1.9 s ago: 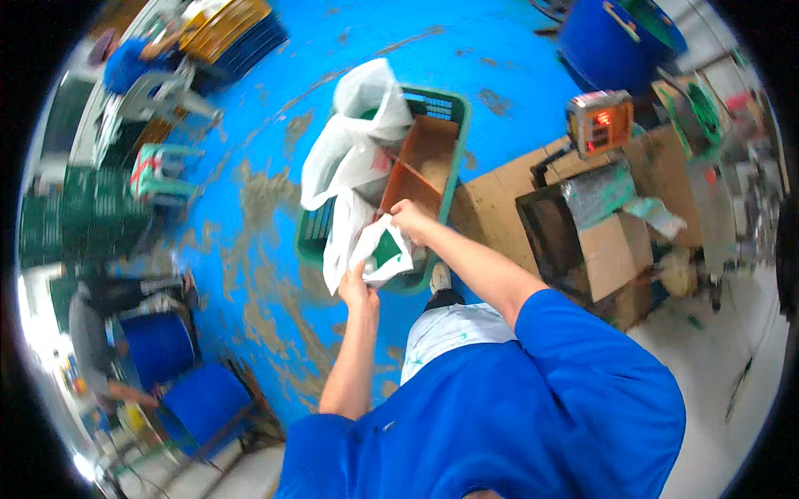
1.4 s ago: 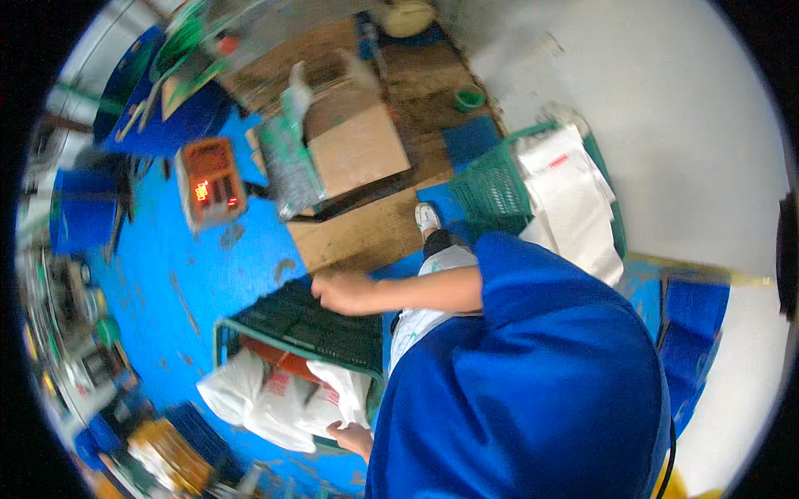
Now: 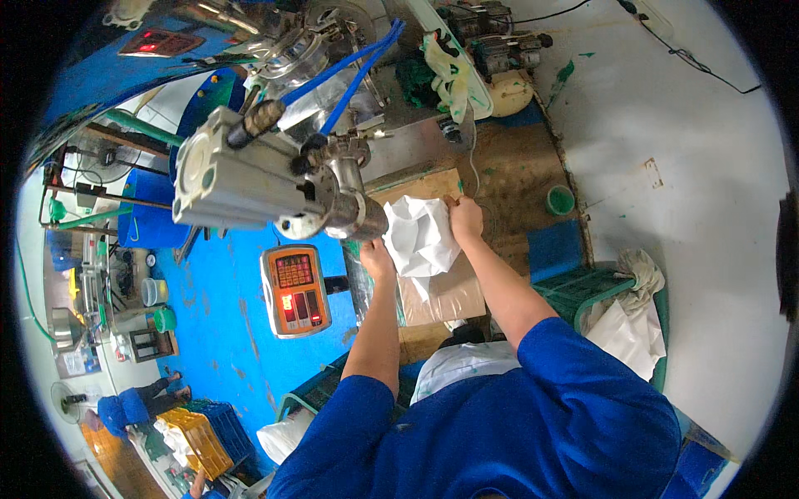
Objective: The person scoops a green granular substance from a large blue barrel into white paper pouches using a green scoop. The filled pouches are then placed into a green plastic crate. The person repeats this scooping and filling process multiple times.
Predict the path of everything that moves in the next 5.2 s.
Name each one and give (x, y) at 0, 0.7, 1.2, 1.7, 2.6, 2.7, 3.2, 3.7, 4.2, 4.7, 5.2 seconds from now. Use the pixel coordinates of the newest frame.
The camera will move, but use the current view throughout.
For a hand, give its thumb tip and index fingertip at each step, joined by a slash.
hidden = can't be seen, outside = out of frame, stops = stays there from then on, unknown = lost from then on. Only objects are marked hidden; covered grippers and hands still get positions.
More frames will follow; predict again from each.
white paper pouch: hidden hidden (599, 332) (599, 332) (616, 313) (617, 308) (618, 311) (618, 311) (618, 311) (618, 311) hidden
white paper pouch with red label: hidden hidden (619, 399) (619, 399) (734, 417) (730, 402) (628, 367) (635, 353) (634, 360) (635, 359) (640, 348)
green scoop with black handle: hidden hidden hidden hidden hidden hidden (254, 190) (260, 186) (245, 188) (244, 191) (282, 248)
left hand: (374, 227)/(376, 241) (423, 239)/(426, 225) (436, 310)/(437, 304) (499, 316)/(494, 311) (601, 288)/(604, 265) (600, 288)/(607, 266) (487, 321)/(483, 312) (269, 193)/(251, 177) (223, 188)/(233, 198) (213, 204)/(224, 212) (222, 261)/(232, 270)
right hand: (445, 193)/(454, 206) (442, 196)/(443, 199) (483, 198)/(484, 196) (619, 414)/(609, 438) (731, 433)/(737, 428) (728, 435)/(735, 429) (628, 385)/(635, 389) (632, 376)/(648, 376) (610, 372)/(632, 364) (609, 355)/(632, 347) (616, 290)/(638, 277)

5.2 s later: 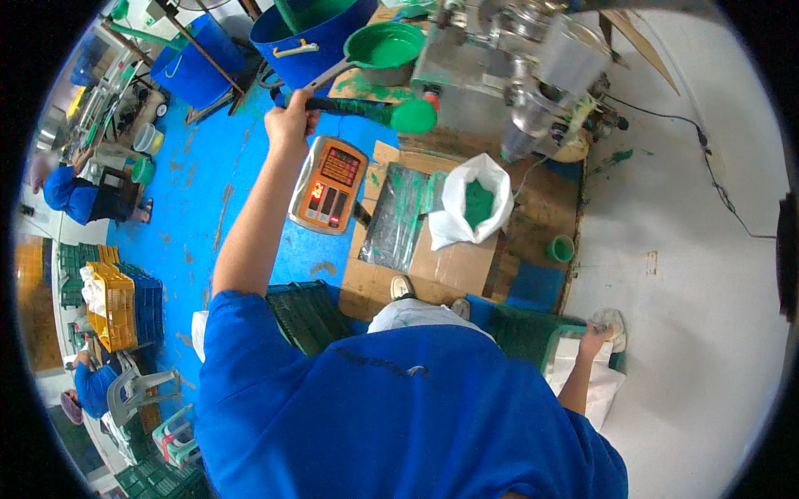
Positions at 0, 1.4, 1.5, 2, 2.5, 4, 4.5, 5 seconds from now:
white paper pouch: (476, 200) (476, 200) (476, 200) (484, 205) (441, 273) (287, 353) hidden hidden
white paper pouch: (583, 343) (583, 343) (583, 343) (583, 343) (583, 343) (583, 343) (579, 332) (477, 264)
green scoop with black handle: (381, 112) (349, 47) (358, 52) (380, 69) stops
left hand: (312, 88)/(312, 105) (317, 58)/(316, 62) (352, 54)/(342, 49) (473, 236)/(471, 229) (403, 277)/(401, 278) (272, 376)/(266, 370) (374, 242)/(374, 235) (445, 234)/(454, 240)
right hand: (590, 325)/(611, 324) (542, 212)/(541, 211) (530, 196)/(531, 198) (502, 175)/(499, 178) (465, 225)/(471, 227) (388, 293)/(387, 287) (600, 325)/(595, 333) (468, 245)/(457, 256)

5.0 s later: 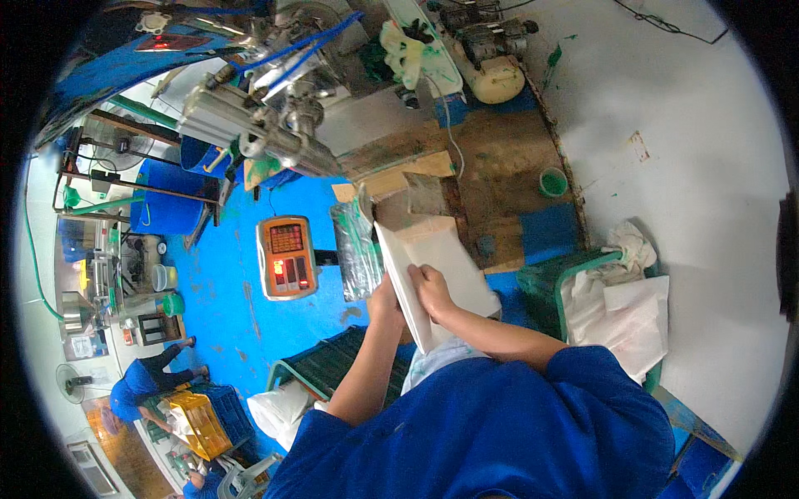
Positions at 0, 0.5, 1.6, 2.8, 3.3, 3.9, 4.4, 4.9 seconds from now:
white paper pouch: (431, 274) (400, 197) (409, 178) (397, 214) stops
green scoop with black handle: (254, 170) (254, 170) (254, 170) (254, 170) (255, 164) (246, 162) (242, 160) (275, 210)
left hand: (391, 262)/(405, 262) (362, 199)/(363, 208) (403, 281)/(404, 273) (408, 301)/(402, 299) (268, 172)/(251, 160) (232, 163)/(239, 166) (220, 175)/(227, 177) (231, 215)/(240, 218)
right hand: (412, 263)/(413, 276) (437, 170)/(443, 180) (429, 157)/(433, 159) (610, 268)/(629, 266) (576, 248)/(590, 233) (578, 312)/(595, 301) (555, 295)/(575, 281) (559, 263)/(579, 249)

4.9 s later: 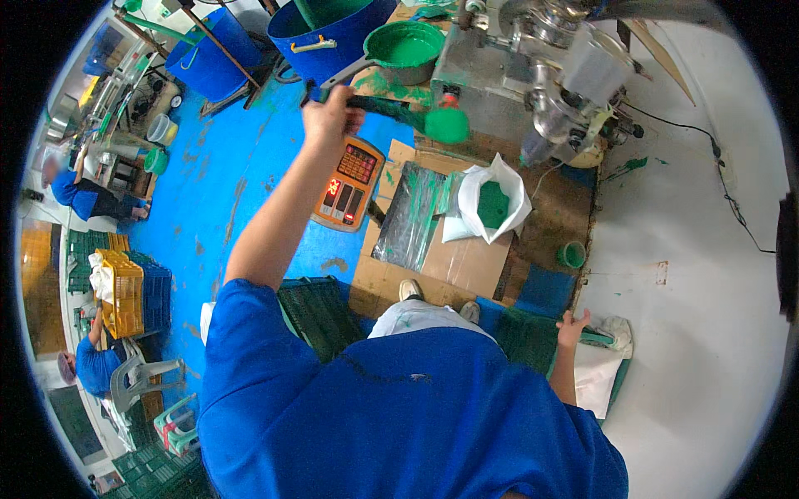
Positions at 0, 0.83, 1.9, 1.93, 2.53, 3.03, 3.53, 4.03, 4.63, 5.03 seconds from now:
white paper pouch: (491, 201) (491, 201) (496, 208) (496, 206) (469, 260) (258, 364) (282, 338) (258, 306) stops
white paper pouch with red label: (595, 378) (595, 378) (595, 378) (595, 378) (595, 378) (595, 378) (595, 378) (595, 378) (542, 286) (478, 190)
green scoop with black handle: (412, 117) (490, 223) (404, 67) stops
left hand: (351, 89)/(354, 99) (480, 232)/(473, 226) (455, 227)/(456, 228) (467, 228)/(468, 229) (435, 258)/(430, 267) (259, 405)/(248, 395) (277, 371)/(273, 372) (240, 273)/(235, 270) (489, 255)/(496, 262) (451, 166)/(449, 180)
right hand: (568, 312)/(586, 309) (588, 297)/(604, 290) (513, 174)/(516, 190) (513, 172)/(513, 188) (495, 228)/(503, 228) (249, 336)/(266, 329) (275, 305)/(275, 295) (535, 254)/(537, 256) (538, 273)/(531, 273) (522, 179)/(515, 193)

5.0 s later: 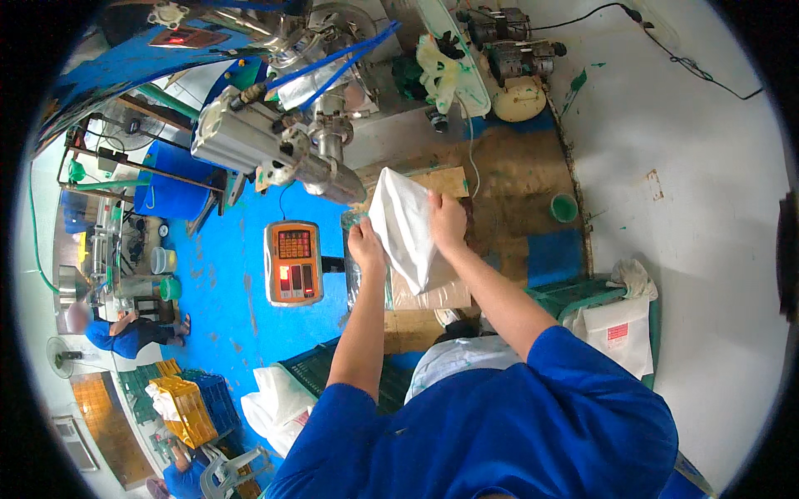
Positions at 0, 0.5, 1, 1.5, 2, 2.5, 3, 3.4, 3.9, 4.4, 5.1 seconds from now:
white paper pouch with green filling: (375, 469) (375, 469) (375, 469) (375, 469) (375, 469) (375, 469) (395, 481) outside outside outside outside
white paper pouch: (344, 440) (344, 440) (344, 440) (344, 440) (344, 440) (344, 440) (365, 450) (353, 489) outside outside outside
white paper pouch: (282, 392) (282, 392) (282, 392) (282, 392) (282, 392) (282, 392) (320, 413) (333, 452) outside outside outside
white paper pouch with red label: (404, 227) (417, 222) (417, 232) (430, 230) (453, 219) hidden hidden hidden hidden hidden hidden
green plastic crate with divider: (290, 405) (290, 405) (290, 405) (290, 405) (290, 405) (343, 458) (340, 451) (330, 483) outside outside outside
left hand: (368, 220)/(376, 231) (405, 219)/(406, 208) (426, 234)/(426, 230) (401, 354)/(399, 358) (373, 419)/(387, 409) (411, 419)/(411, 408) (424, 421)/(426, 409) (396, 487)/(403, 479) outside outside outside
right hand: (434, 198)/(439, 213) (450, 190)/(459, 195) (452, 194)/(458, 196) (463, 192)/(454, 201) (501, 234)/(504, 242) (315, 340)/(317, 334) (305, 392)/(308, 389) (314, 405)/(321, 406) (322, 471)/(325, 474) outside outside

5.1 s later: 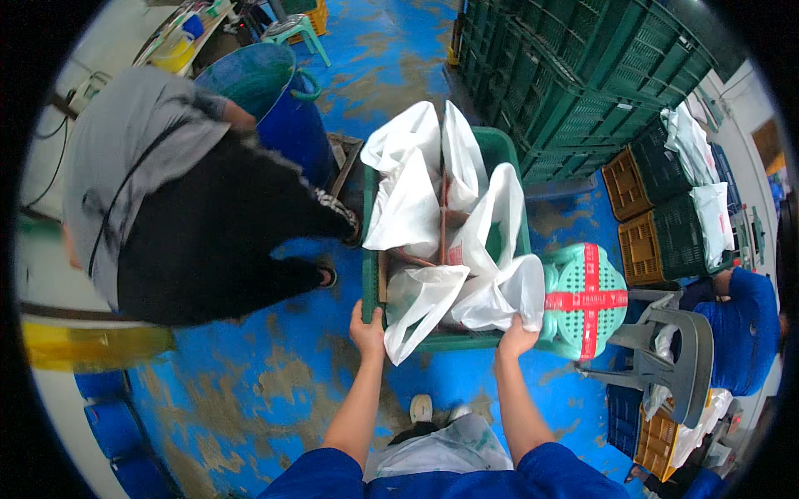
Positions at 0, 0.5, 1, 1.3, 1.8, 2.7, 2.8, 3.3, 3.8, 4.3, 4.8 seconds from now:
white paper pouch with green filling: (402, 137) outside outside outside outside outside outside outside outside hidden hidden
white paper pouch: (404, 207) (388, 45) outside outside outside outside outside outside outside hidden hidden
white paper pouch: (422, 308) (409, 118) (393, 33) (386, 10) outside outside outside outside outside hidden hidden
green plastic crate with divider: (446, 240) (425, 59) (408, 3) outside outside outside outside outside outside hidden hidden
left hand: (378, 307)/(364, 299) (364, 143)/(355, 147) (362, 53)/(358, 54) (361, 30)/(356, 30) (379, 3)/(375, 2) outside outside outside outside (520, 20)/(521, 22) (491, 48)/(495, 52)
right hand: (518, 312)/(531, 311) (505, 135)/(512, 137) (470, 44)/(476, 46) (449, 28)/(456, 29) (440, 15)/(449, 16) outside outside outside (529, 2)/(540, 10) (385, 19)/(380, 20) (427, 31)/(421, 41)

